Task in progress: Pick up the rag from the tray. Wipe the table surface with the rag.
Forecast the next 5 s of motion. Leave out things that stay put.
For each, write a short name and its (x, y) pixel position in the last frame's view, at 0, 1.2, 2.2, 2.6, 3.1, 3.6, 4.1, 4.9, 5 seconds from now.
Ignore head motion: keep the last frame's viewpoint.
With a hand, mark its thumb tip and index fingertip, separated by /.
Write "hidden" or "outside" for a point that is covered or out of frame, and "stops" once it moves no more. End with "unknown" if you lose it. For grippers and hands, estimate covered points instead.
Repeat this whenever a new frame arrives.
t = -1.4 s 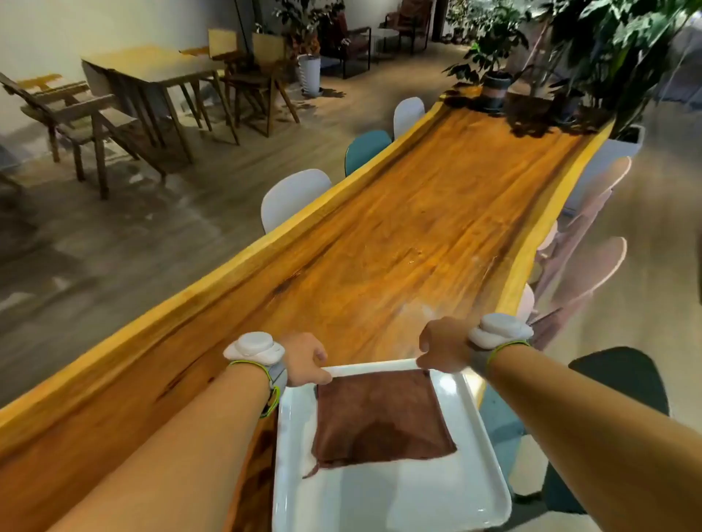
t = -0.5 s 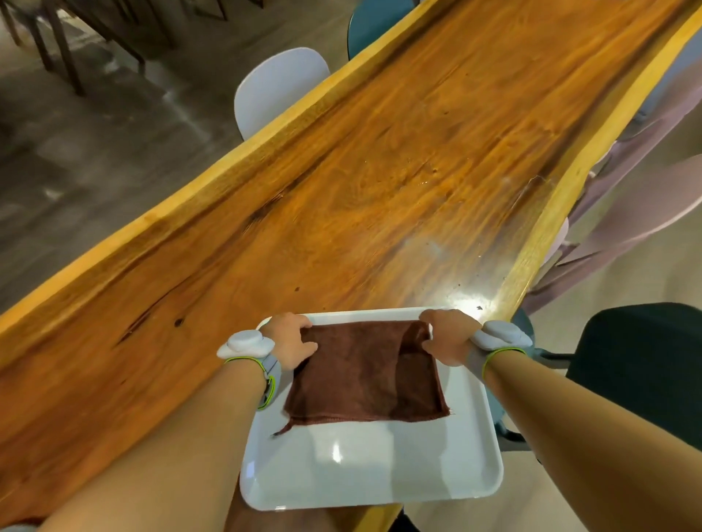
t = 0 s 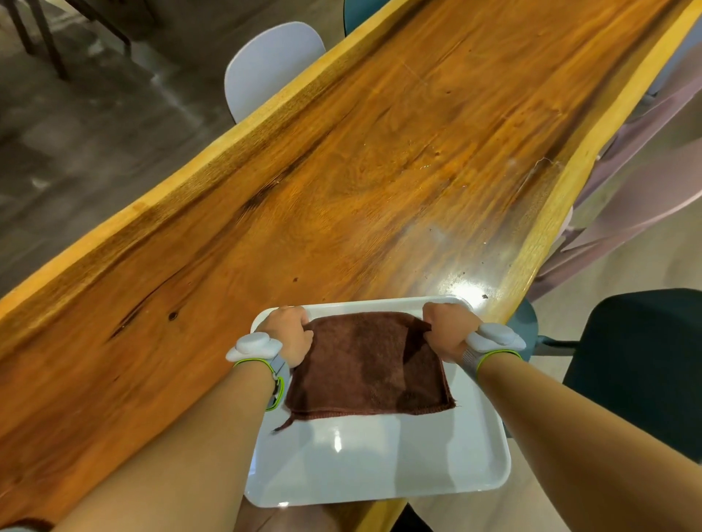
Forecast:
brown rag: (369, 365) (365, 326) (426, 253) (420, 243) (415, 243) (419, 243) (414, 244) (427, 205) (430, 198)
left hand: (310, 326)/(306, 326) (296, 290)/(297, 295) (358, 235)/(361, 236) (365, 215)/(368, 217) (367, 197)/(366, 202) (406, 227)/(404, 208) (408, 240)/(403, 211) (425, 197)/(421, 170) (427, 191)/(425, 165)
right hand: (434, 329)/(432, 326) (455, 322)/(448, 318) (502, 251)/(507, 244) (488, 236)/(490, 231) (472, 213)/(470, 210) (453, 223)/(454, 205) (416, 243)/(424, 225) (430, 204)/(439, 183) (432, 198)/(442, 176)

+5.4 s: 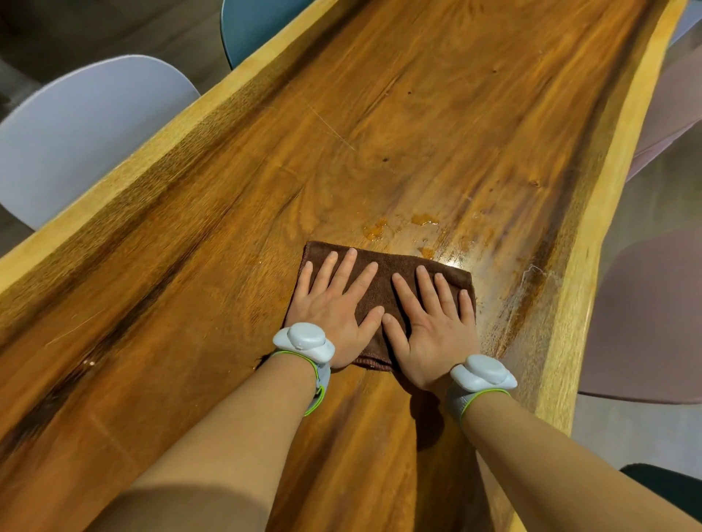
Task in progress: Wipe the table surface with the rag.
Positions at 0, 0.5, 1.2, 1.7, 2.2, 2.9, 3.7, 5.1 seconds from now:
brown rag: (384, 310) (396, 252) (405, 205) (417, 239) (434, 313) (451, 297) (469, 220) (390, 426)
left hand: (379, 305)/(373, 257) (392, 246)/(386, 207) (403, 202)/(393, 172) (415, 239)/(405, 202) (433, 311)/(421, 267) (449, 289)/(441, 244) (466, 216)/(461, 181) (382, 431)/(366, 369)
right hand: (388, 313)/(399, 271) (400, 254)/(408, 218) (409, 206)/(412, 177) (422, 243)/(425, 211) (440, 320)/(445, 284) (456, 299)/(462, 263) (471, 222)/(481, 192) (394, 440)/(401, 377)

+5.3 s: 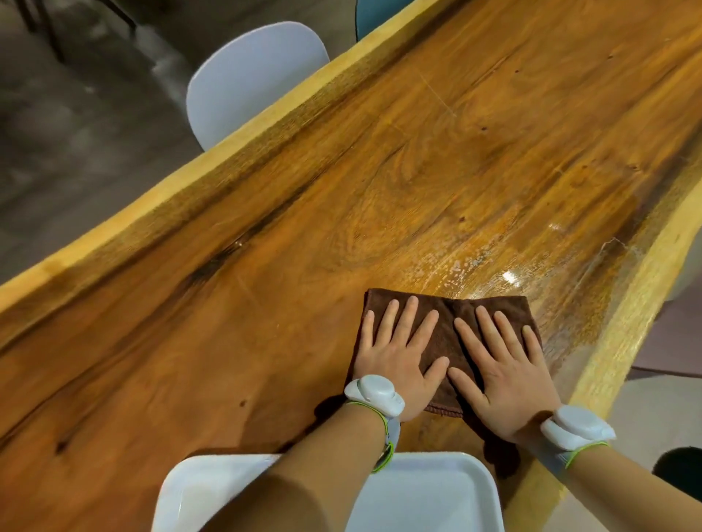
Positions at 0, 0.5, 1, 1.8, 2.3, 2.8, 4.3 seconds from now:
brown rag: (448, 354) (416, 364) (372, 320) (348, 220) (366, 179) (374, 147) (408, 329)
left hand: (443, 356)/(432, 308) (413, 366)/(393, 321) (368, 319)/(352, 277) (343, 213)/(334, 179) (359, 170)/(355, 141) (374, 142)/(368, 117) (401, 332)/(389, 287)
right hand: (454, 368)/(461, 322) (425, 376)/(425, 328) (377, 330)/(381, 285) (349, 222)/(356, 189) (364, 180)/(375, 150) (377, 150)/(383, 124) (411, 337)/(417, 294)

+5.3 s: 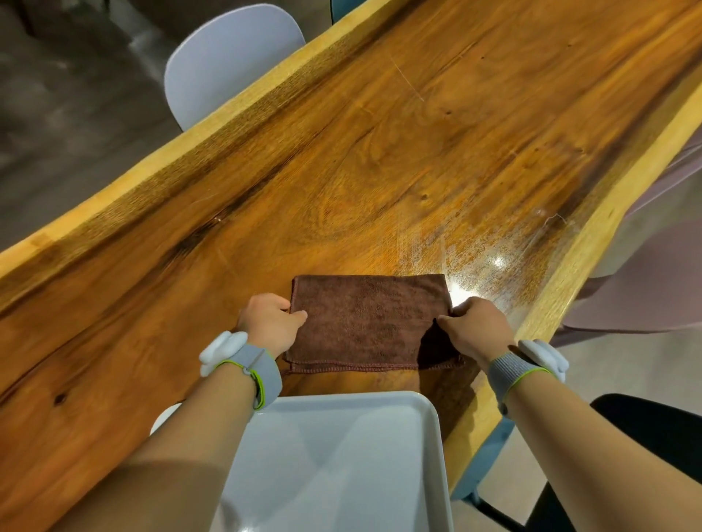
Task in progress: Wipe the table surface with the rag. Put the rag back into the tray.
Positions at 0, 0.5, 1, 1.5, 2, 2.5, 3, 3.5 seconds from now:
brown rag: (371, 322) (371, 322) (370, 321) (339, 383) (317, 486) (309, 498) (309, 495) (306, 525)
left hand: (305, 307)/(295, 309) (307, 311)/(297, 311) (298, 298)/(296, 296) (249, 361)/(251, 364) (219, 449)/(220, 452) (220, 481)/(219, 483) outside/(209, 501) outside
right hand: (437, 315)/(455, 326) (441, 318)/(450, 328) (446, 293)/(445, 307) (432, 347)/(430, 366) (418, 449)/(409, 470) (405, 486)/(399, 489) outside outside

